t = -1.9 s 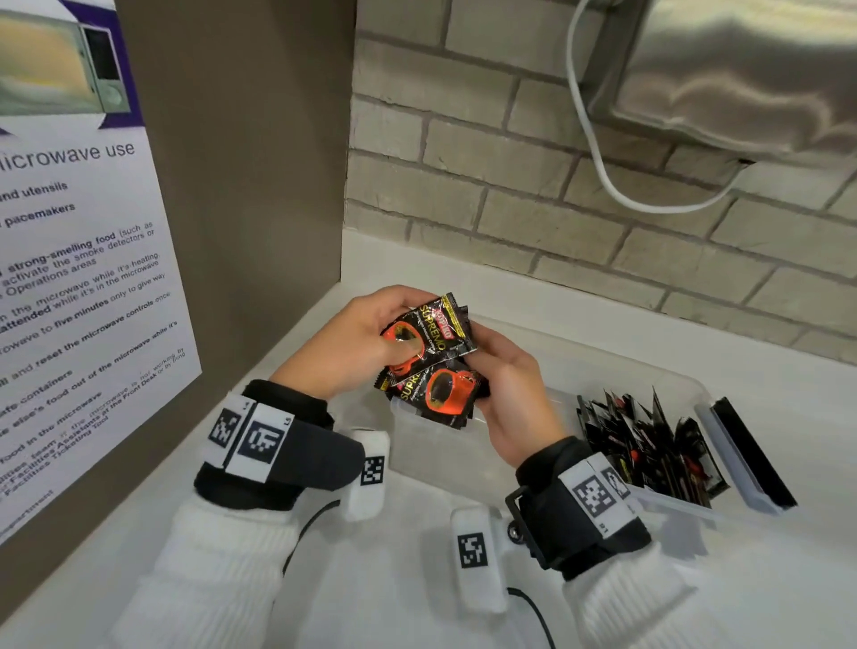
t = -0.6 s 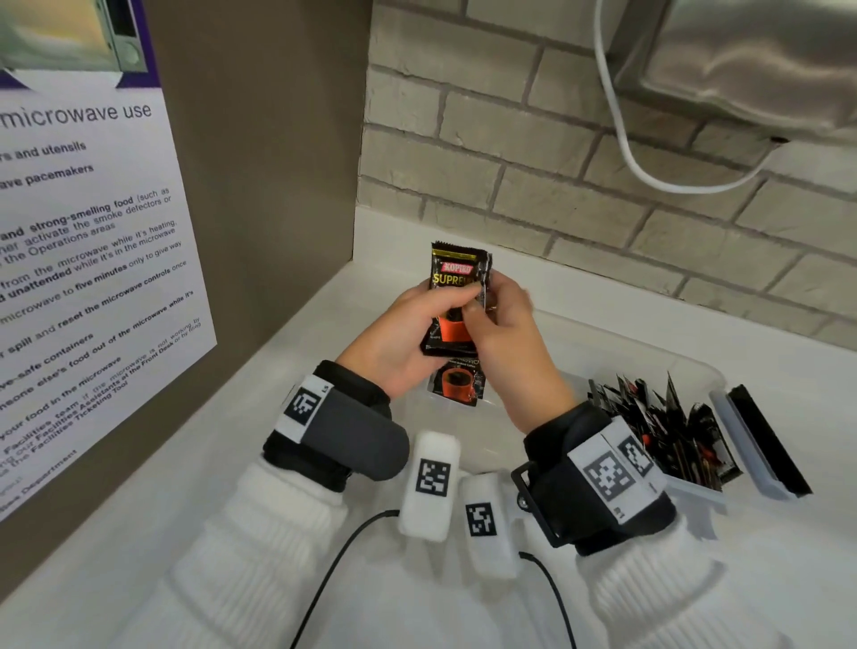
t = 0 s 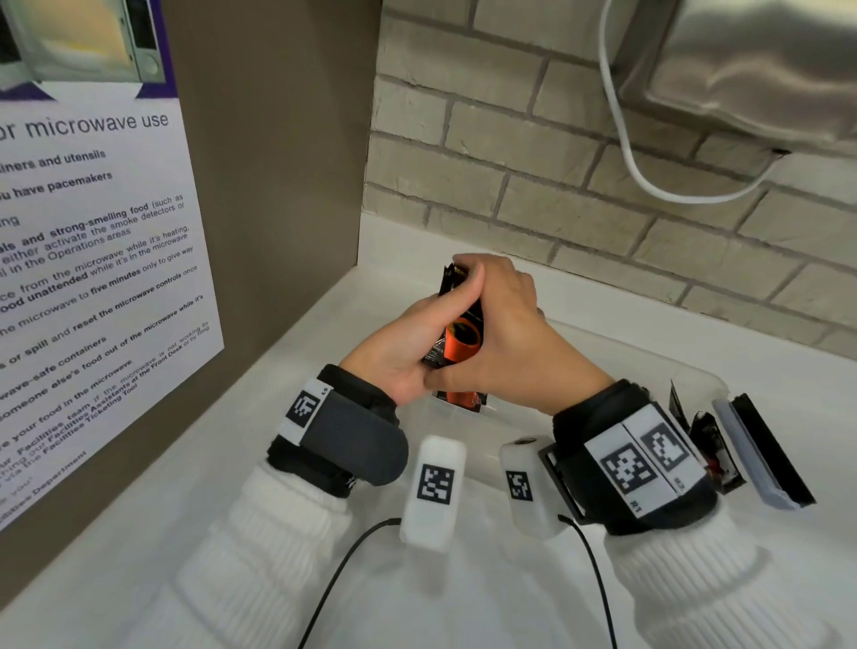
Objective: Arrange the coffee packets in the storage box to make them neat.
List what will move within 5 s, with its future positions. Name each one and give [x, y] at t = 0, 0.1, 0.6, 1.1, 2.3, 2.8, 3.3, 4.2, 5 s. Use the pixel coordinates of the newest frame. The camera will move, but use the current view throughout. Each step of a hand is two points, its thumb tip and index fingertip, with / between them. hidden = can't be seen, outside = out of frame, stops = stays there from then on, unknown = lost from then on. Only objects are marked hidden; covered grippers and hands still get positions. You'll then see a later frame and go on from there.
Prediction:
bunch of black and orange coffee packets: [458, 321] [458, 322] [476, 297] [480, 310] [463, 373] [462, 378] stops
left hand: [483, 267]/[511, 295] [485, 270]/[512, 297] [481, 310]/[482, 283] [481, 317]/[475, 290] [444, 347]/[441, 320] [446, 346]/[445, 324] [445, 347]/[444, 326] [453, 351]/[447, 319] [555, 449]/[562, 450]
right hand: [423, 376]/[450, 255] [426, 374]/[452, 266] [452, 339]/[498, 232] [472, 333]/[473, 328] [460, 386]/[475, 377] [455, 379]/[476, 376] [455, 368]/[481, 356] [595, 375]/[579, 349] [676, 438]/[713, 448]

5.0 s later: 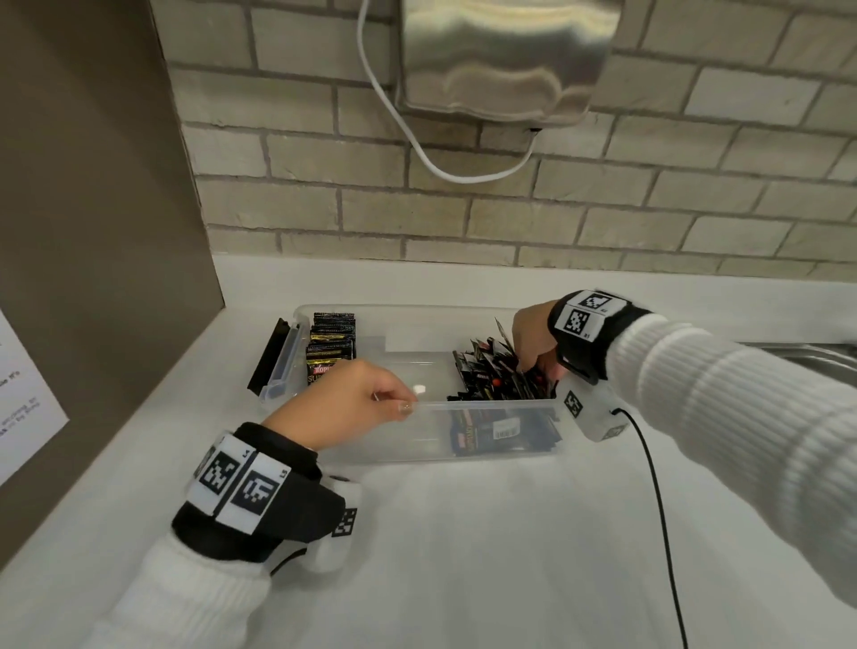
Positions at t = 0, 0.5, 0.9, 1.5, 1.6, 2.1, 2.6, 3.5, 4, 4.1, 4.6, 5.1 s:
bunch of black and orange coffee packets: hidden [510, 370] [490, 305] [349, 308] [340, 304] [320, 292] [318, 286] [325, 307] [305, 320] [309, 319] [343, 332] [323, 332]
left hand: [413, 405]/[421, 404] [370, 410]/[380, 407] [371, 369]/[381, 359] [331, 283]/[357, 293] [332, 286]/[343, 284] [302, 287]/[314, 275] [291, 275]/[282, 252] [322, 303]/[299, 287] [319, 340]/[282, 293] [304, 300]/[285, 292] [323, 312]/[314, 324] [302, 302]/[305, 284]
right hand: [516, 367]/[539, 365] [500, 356]/[499, 348] [495, 267]/[474, 261] [364, 290]/[343, 253] [347, 275]/[336, 245] [344, 295]/[359, 267] [342, 310]/[336, 306] [362, 331]/[366, 300] [329, 323]/[321, 301] [335, 332]/[331, 309] [360, 321]/[355, 309] [330, 319]/[325, 319]

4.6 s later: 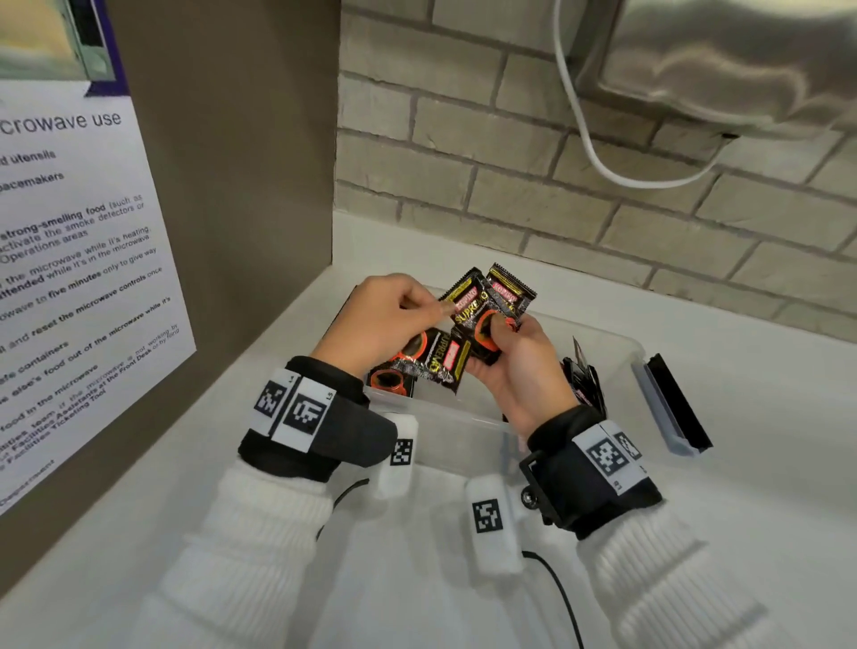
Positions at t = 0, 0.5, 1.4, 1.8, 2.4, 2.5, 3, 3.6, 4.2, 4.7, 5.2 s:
bunch of black and orange coffee packets: [466, 328] [445, 324] [461, 305] [433, 316] [448, 329] [448, 331] [446, 333] [442, 336] [464, 307] [437, 316] [377, 369]
left hand: [455, 303]/[441, 313] [435, 288]/[441, 269] [457, 269]/[425, 263] [451, 268]/[473, 280] [458, 250]/[499, 291] [457, 249]/[500, 299] [449, 245]/[495, 290] [466, 260]/[496, 299] [468, 301]/[468, 289] [441, 309]/[433, 293] [351, 334]/[355, 295]
right hand: [485, 319]/[479, 304] [458, 312]/[448, 308] [467, 312]/[452, 283] [443, 306]/[496, 241] [415, 381]/[450, 256] [417, 378]/[445, 263] [424, 386]/[443, 254] [417, 377]/[441, 267] [441, 345]/[503, 236] [423, 335]/[424, 302] [401, 367]/[406, 364]

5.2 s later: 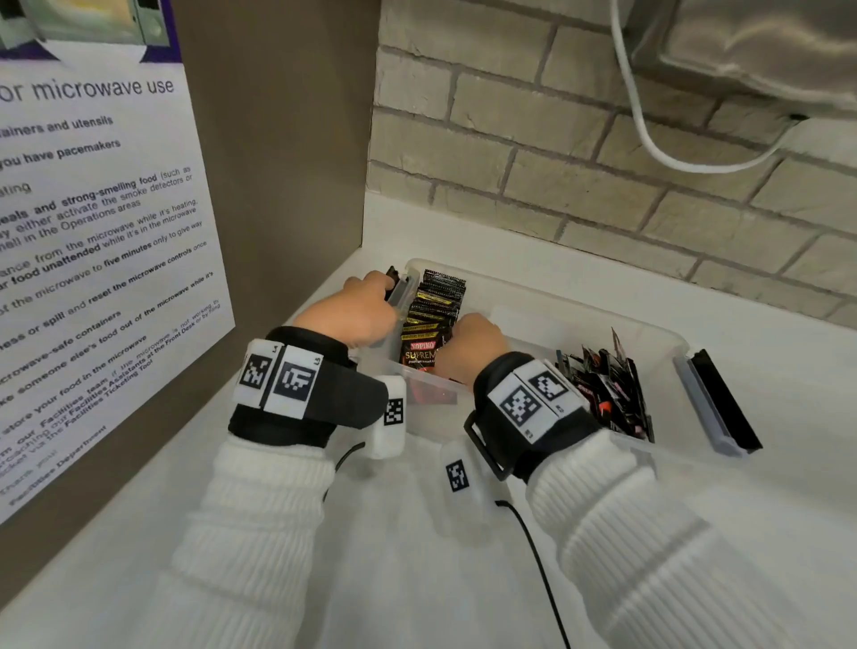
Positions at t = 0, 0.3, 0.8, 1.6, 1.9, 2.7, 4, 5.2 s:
bunch of black and orange coffee packets: [423, 351] [416, 343] [414, 349] [467, 359] [467, 359] [467, 359] hidden hidden
bunch of black and orange coffee packets: hidden hidden hidden hidden hidden [662, 371] [509, 288] [503, 321]
left hand: [386, 317]/[390, 277] [396, 310]/[393, 286] [403, 308]/[399, 286] [494, 327]/[504, 314] [550, 412]/[562, 411] [543, 388]/[562, 391] [495, 249]/[518, 256] [513, 274]/[511, 295]
right hand: [435, 351]/[439, 349] [420, 349]/[438, 343] [406, 357]/[427, 350] [608, 395]/[601, 356] [601, 389]/[583, 346] [664, 340]/[648, 320] [516, 267]/[542, 240] [562, 283]/[570, 263]

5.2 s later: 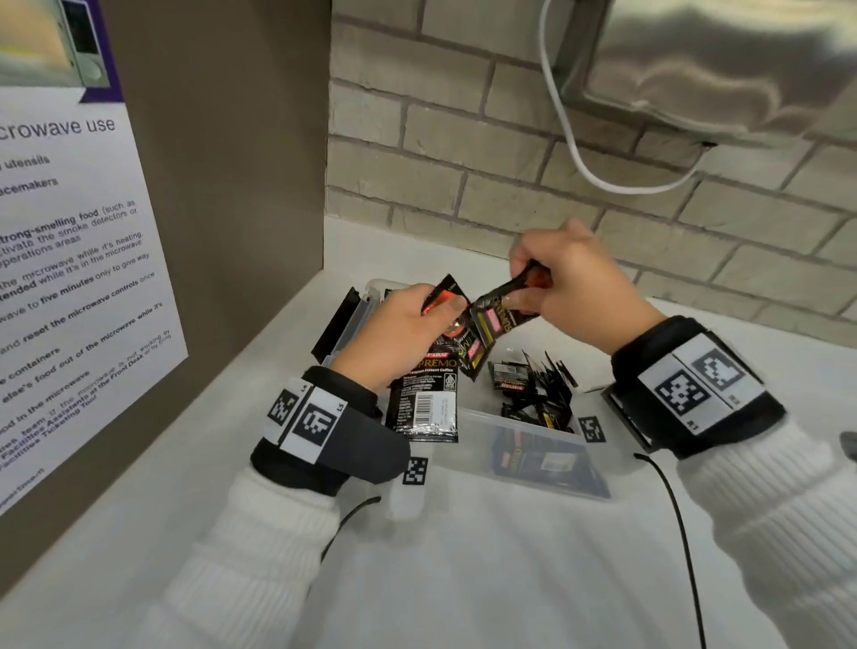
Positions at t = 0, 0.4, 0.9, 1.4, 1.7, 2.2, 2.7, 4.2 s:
bunch of black and orange coffee packets: [455, 337] [465, 287] [465, 282] [464, 325] [446, 374] [451, 358] [497, 325] [452, 317]
left hand: [462, 293]/[462, 312] [427, 261]/[430, 267] [461, 267]/[438, 293] [374, 232]/[406, 259] [377, 234]/[410, 264] [394, 240]/[422, 264] [443, 286]/[457, 287] [472, 272]/[494, 289]
right hand: [509, 300]/[513, 281] [542, 283]/[546, 278] [502, 264]/[468, 260] [477, 315]/[484, 292] [439, 361]/[416, 332] [444, 366]/[419, 341] [496, 300]/[471, 305] [416, 372]/[450, 244]

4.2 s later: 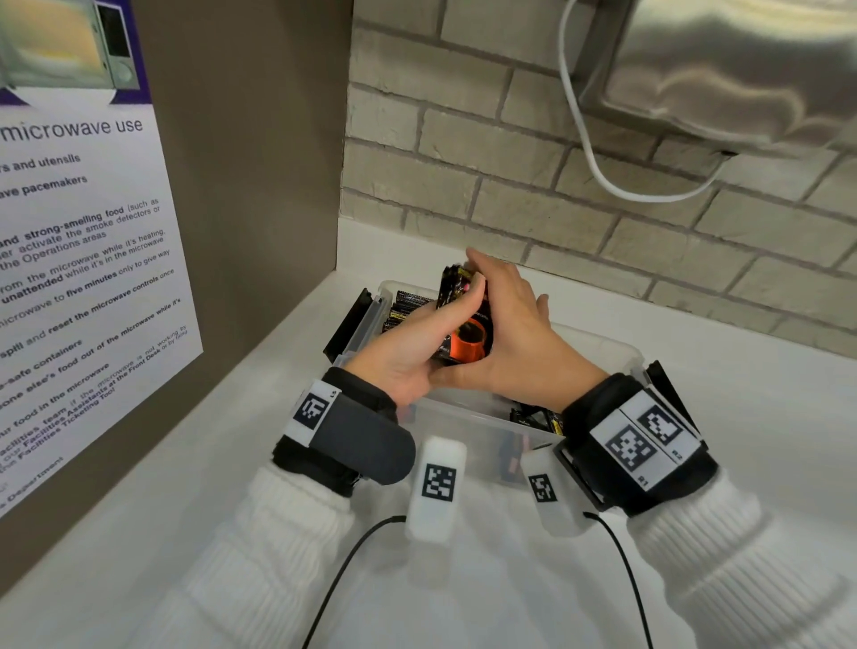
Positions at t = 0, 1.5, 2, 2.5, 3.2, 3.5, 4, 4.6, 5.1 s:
bunch of black and orange coffee packets: [463, 321] [400, 385] [393, 374] [389, 384] [400, 385] hidden hidden hidden hidden
bunch of black and orange coffee packets: hidden hidden hidden hidden hidden hidden [579, 382] [539, 310] [465, 303]
left hand: [485, 277]/[507, 294] [367, 332]/[367, 293] [381, 315]/[379, 302] [383, 315]/[382, 305] [427, 335]/[447, 315] [443, 353]/[464, 346] [446, 343]/[466, 334] [487, 287]/[483, 294] [433, 253]/[501, 282]
right hand: [427, 375]/[463, 248] [410, 393]/[423, 381] [401, 381]/[411, 378] [395, 385]/[405, 386] [555, 374]/[574, 358] [533, 376]/[577, 375] [586, 363]/[588, 353] [567, 297]/[553, 295] [492, 307]/[480, 308]

